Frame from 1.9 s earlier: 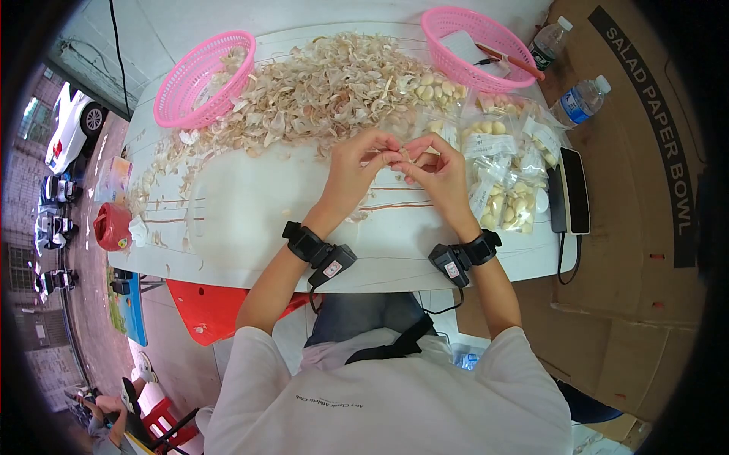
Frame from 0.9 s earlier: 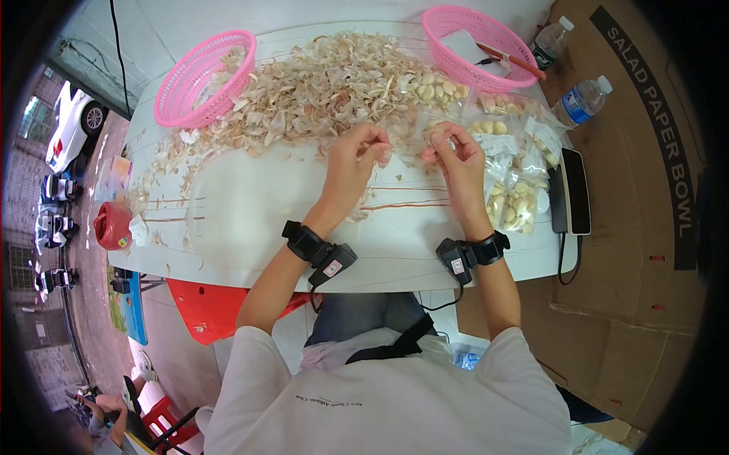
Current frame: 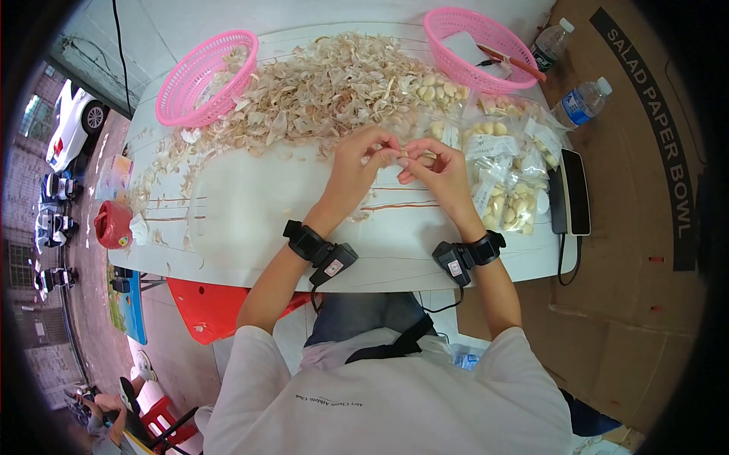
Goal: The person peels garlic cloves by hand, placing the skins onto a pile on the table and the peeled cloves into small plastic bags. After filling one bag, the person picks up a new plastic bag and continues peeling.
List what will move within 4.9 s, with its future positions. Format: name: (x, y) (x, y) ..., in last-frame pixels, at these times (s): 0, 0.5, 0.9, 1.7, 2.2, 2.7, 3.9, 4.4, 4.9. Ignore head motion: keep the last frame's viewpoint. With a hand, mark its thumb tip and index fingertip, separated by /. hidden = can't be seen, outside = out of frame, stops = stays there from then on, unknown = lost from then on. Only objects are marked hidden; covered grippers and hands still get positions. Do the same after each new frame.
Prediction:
garlic clove: (403, 155) (439, 134) (406, 151) (402, 154) (431, 138) (416, 141) (407, 154) (407, 160) (404, 155)
left hand: (390, 150)/(392, 148) (385, 152)/(390, 151) (394, 150)/(401, 141) (391, 151)/(393, 147) (385, 153)/(389, 147) (396, 146)/(401, 137) (392, 171)/(390, 163) (395, 173)/(389, 170) (393, 159)/(392, 152)
right hand: (403, 161)/(402, 150) (437, 136)/(435, 128) (407, 156)/(407, 145) (402, 162)/(401, 150) (425, 144)/(417, 131) (426, 143)/(420, 131) (410, 155)/(407, 147) (409, 164)/(407, 150) (406, 158)/(406, 147)

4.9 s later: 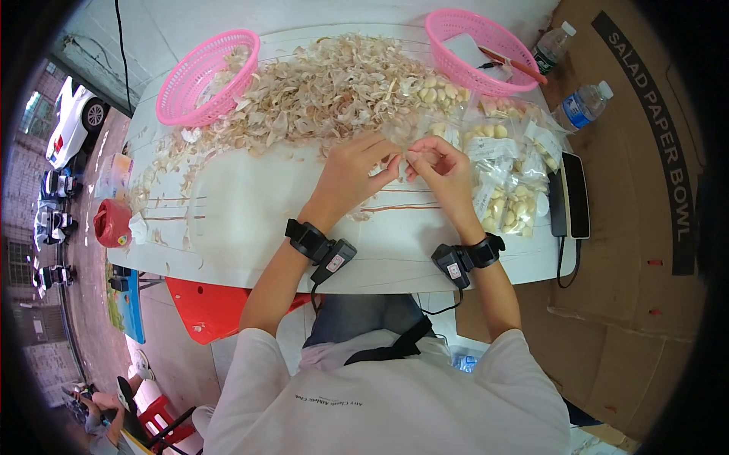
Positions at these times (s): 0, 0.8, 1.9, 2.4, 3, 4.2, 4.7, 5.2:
garlic clove: (404, 157) (407, 154) (403, 158) (398, 155) (410, 151) (418, 148) (413, 149) (412, 147)
left hand: (394, 161)/(393, 154) (394, 164)/(388, 168) (389, 162)/(381, 166) (395, 167)/(392, 169) (394, 162)/(388, 168) (403, 159)/(405, 144) (394, 153)/(393, 147) (401, 159)/(404, 144)
right hand: (407, 160)/(406, 149) (409, 161)/(407, 147) (402, 166)/(400, 158) (403, 160)/(398, 146) (408, 161)/(407, 143) (420, 150)/(417, 144) (415, 154)/(412, 144) (412, 154)/(411, 141)

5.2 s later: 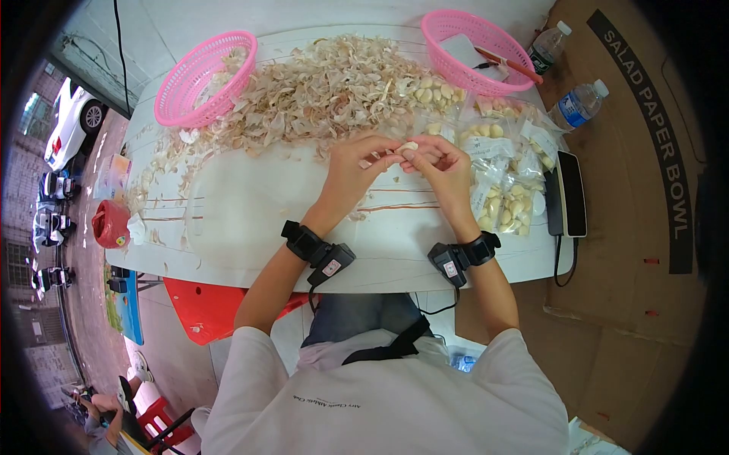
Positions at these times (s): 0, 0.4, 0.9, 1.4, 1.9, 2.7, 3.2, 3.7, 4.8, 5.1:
garlic clove: (408, 147) (406, 154) (399, 161) (397, 164) (418, 152) (417, 137) (402, 151) (400, 153) (401, 154) (432, 133)
left hand: (396, 158)/(399, 144) (395, 155)/(400, 145) (391, 155)/(392, 152) (386, 159)/(390, 156) (381, 158)/(385, 151) (391, 149)/(393, 136) (388, 149)/(387, 143) (386, 149)/(386, 143) (379, 153)/(388, 149) (370, 142)/(370, 135)
right hand: (407, 154)/(406, 141) (401, 164)/(399, 147) (397, 168)/(395, 155) (391, 173)/(391, 164) (408, 157)/(404, 152) (428, 138)/(415, 132) (404, 158)/(401, 147) (405, 160)/(402, 149) (401, 158)/(391, 152) (436, 133)/(425, 122)

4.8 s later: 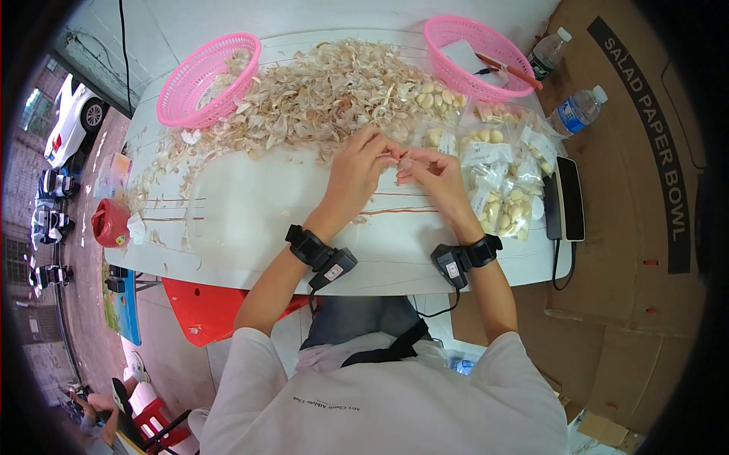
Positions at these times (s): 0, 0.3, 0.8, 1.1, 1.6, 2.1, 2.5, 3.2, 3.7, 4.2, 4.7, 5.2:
garlic clove: (403, 158) (434, 138) (406, 154) (404, 156) (402, 159) (403, 159) (401, 161) (426, 144) (410, 157) (402, 164) (420, 150) (447, 134)
left hand: (382, 157)/(390, 153) (373, 146)/(373, 140) (393, 157)/(398, 147) (394, 158)/(396, 150) (392, 162)/(393, 158) (393, 158)/(393, 154) (387, 157)/(391, 156) (390, 163)/(394, 161) (393, 156)/(401, 144) (386, 159)/(391, 155) (394, 166)/(397, 161) (390, 159)/(396, 158)
right hand: (403, 162)/(393, 156) (438, 138)/(426, 127) (410, 159)/(401, 149) (406, 161)/(396, 149) (405, 164)/(394, 155) (405, 164)/(396, 153) (404, 167)/(395, 157) (427, 146)/(418, 139) (415, 155)/(406, 147) (407, 164)/(400, 156) (422, 151)/(414, 142) (454, 136)/(442, 128)

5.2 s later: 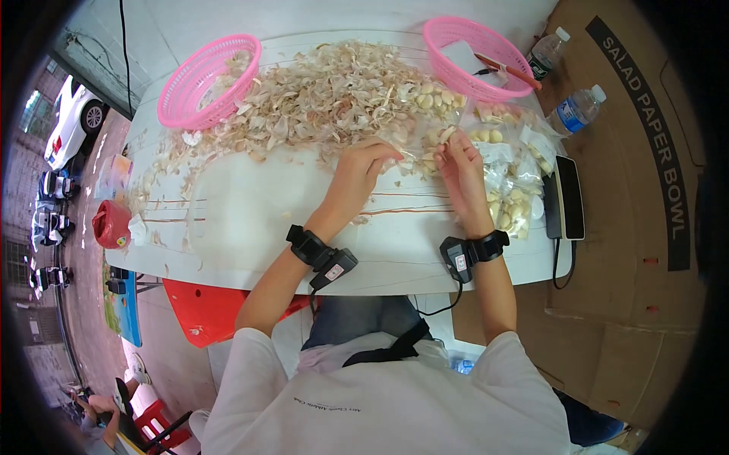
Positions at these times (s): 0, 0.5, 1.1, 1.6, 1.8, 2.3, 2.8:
small clear plastic bag of peeled garlic: (431, 142) (431, 142) (419, 150) (417, 143) (413, 142) (397, 163) (404, 161)
left hand: (390, 160)/(396, 158) (391, 172)/(393, 160) (392, 155)/(406, 129) (379, 139)/(367, 102) (389, 145)/(382, 111) (391, 148)/(385, 133) (398, 155)/(394, 140)
right hand: (454, 136)/(442, 128) (438, 140)/(435, 129) (423, 153)/(424, 138) (442, 131)/(437, 127) (449, 126)/(447, 123) (425, 142)/(420, 137) (420, 150)/(421, 136)

